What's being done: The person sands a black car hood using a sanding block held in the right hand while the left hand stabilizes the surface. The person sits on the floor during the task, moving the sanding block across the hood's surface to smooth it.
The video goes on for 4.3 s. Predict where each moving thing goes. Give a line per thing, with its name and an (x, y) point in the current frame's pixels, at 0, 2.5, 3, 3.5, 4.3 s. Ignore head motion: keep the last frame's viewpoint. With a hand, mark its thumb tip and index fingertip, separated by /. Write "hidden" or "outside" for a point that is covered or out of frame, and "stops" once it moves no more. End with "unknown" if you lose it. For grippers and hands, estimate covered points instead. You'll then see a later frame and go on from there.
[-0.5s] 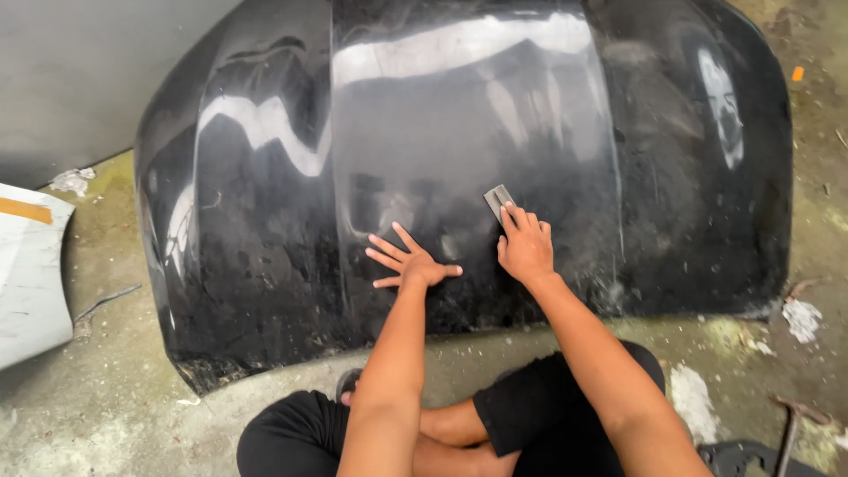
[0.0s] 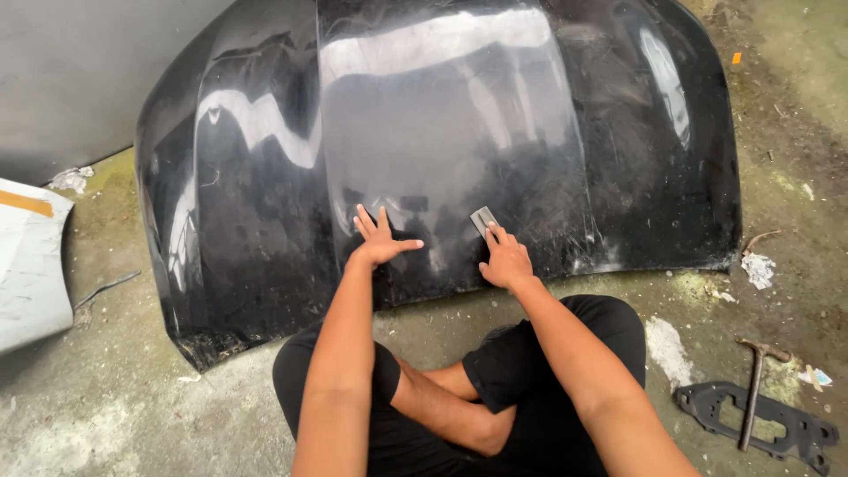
gray rectangular sanding block: (486, 224) (345, 128) (341, 130) (347, 132) (323, 163)
right hand: (481, 266)/(489, 233) (340, 187)/(357, 132) (341, 190)/(356, 134) (345, 196)/(360, 138) (333, 198)/(331, 166)

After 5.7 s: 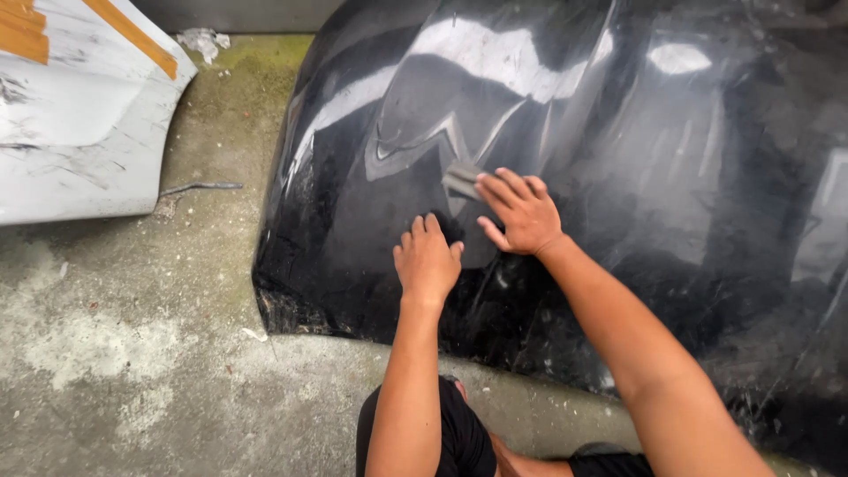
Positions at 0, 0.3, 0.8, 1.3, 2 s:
gray rectangular sanding block: (468, 182) (498, 154) (535, 136) (552, 132) (552, 131)
left hand: (459, 241)/(427, 215) (470, 253)/(442, 221) (477, 256)/(448, 223) (478, 258)/(450, 224) (481, 266)/(452, 232)
right hand: (481, 216)/(485, 181) (503, 186)/(510, 157) (528, 173)/(542, 145) (536, 171)/(552, 144) (535, 170)/(551, 144)

